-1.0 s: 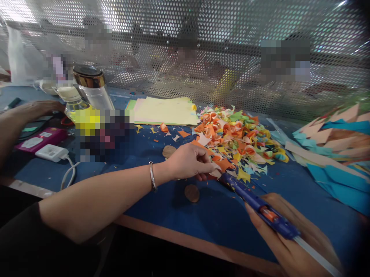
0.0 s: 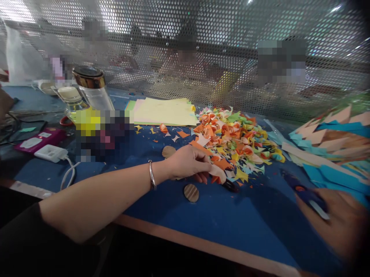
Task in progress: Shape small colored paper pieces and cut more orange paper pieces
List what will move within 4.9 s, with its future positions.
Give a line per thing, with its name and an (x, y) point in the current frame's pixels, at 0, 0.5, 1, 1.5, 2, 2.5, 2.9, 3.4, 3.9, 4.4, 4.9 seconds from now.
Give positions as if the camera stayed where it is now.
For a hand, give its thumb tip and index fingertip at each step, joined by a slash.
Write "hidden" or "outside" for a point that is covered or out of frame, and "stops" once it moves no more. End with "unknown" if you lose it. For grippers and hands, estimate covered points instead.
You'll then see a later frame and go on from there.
blue hot glue gun: (276, 207) (288, 208) (304, 208) stops
small peach and orange paper petal: (219, 174) (219, 166) (223, 169) (223, 177) (221, 175) (222, 163) (216, 155) (215, 153) (213, 154) (214, 158) (200, 176)
left hand: (216, 170)/(210, 173) (220, 164)/(211, 167) (229, 168)/(215, 170) (234, 181)/(221, 177) (224, 171)/(217, 174) (226, 166)/(219, 163) (218, 155)/(210, 156) (218, 157)/(208, 159) (213, 153)/(208, 155) (209, 151)/(207, 152) (179, 170)/(180, 159)

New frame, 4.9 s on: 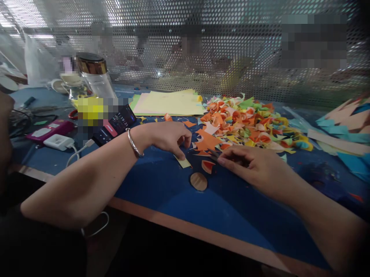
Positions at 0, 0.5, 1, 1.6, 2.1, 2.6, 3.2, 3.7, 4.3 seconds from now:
small peach and orange paper petal: (208, 166) (208, 166) (208, 166) (218, 161) (228, 156) (229, 161) hidden hidden hidden
dark red thread snips: (229, 160) (228, 159) (232, 158) (243, 154) (238, 147) (241, 145) (243, 145) (280, 130) (273, 135)
left hand: (184, 159)/(186, 148) (181, 163)/(186, 155) (184, 169)/(191, 158) (180, 163)/(186, 159) (235, 154)/(223, 138) (225, 159)/(226, 149) (242, 166)/(245, 150) (214, 147)/(216, 146) (202, 141)/(203, 125)
right hand: (217, 159)/(220, 167) (223, 162)/(227, 165) (226, 161)/(233, 167) (235, 145)/(241, 156) (237, 140)/(236, 152) (241, 138)/(240, 143) (240, 140)/(242, 143) (279, 127)/(278, 128) (271, 130)/(270, 129)

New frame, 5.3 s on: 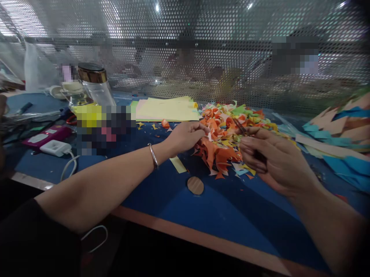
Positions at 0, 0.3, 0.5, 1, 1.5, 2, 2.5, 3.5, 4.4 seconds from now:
dark red thread snips: (250, 143) (248, 143) (245, 142) (243, 142) (241, 141) (235, 141) (234, 141) (233, 143) (232, 145)
orange paper sheet: (214, 154) (215, 155) (215, 155) (215, 151) (215, 147) (207, 134) (207, 133) (208, 136) (208, 140)
left hand: (205, 137)/(210, 136) (212, 135)/(211, 137) (213, 130)/(211, 137) (210, 144)/(211, 128) (233, 148)/(223, 139) (223, 136)/(215, 137) (225, 133)/(218, 134) (227, 137)/(219, 137) (226, 141)/(218, 141)
right hand: (237, 138)/(243, 138) (235, 138)/(241, 138) (234, 138)/(236, 138) (231, 141)/(232, 140) (226, 146)/(230, 150) (232, 140)/(231, 150) (231, 144)/(233, 155) (229, 144)/(233, 159) (227, 146)/(234, 162)

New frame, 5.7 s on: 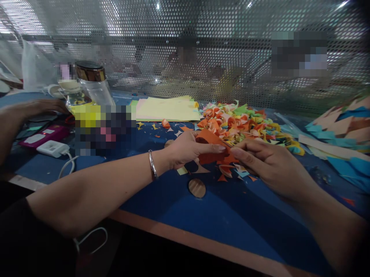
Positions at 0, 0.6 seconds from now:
left hand: (233, 154)/(223, 148) (228, 147)/(218, 147)

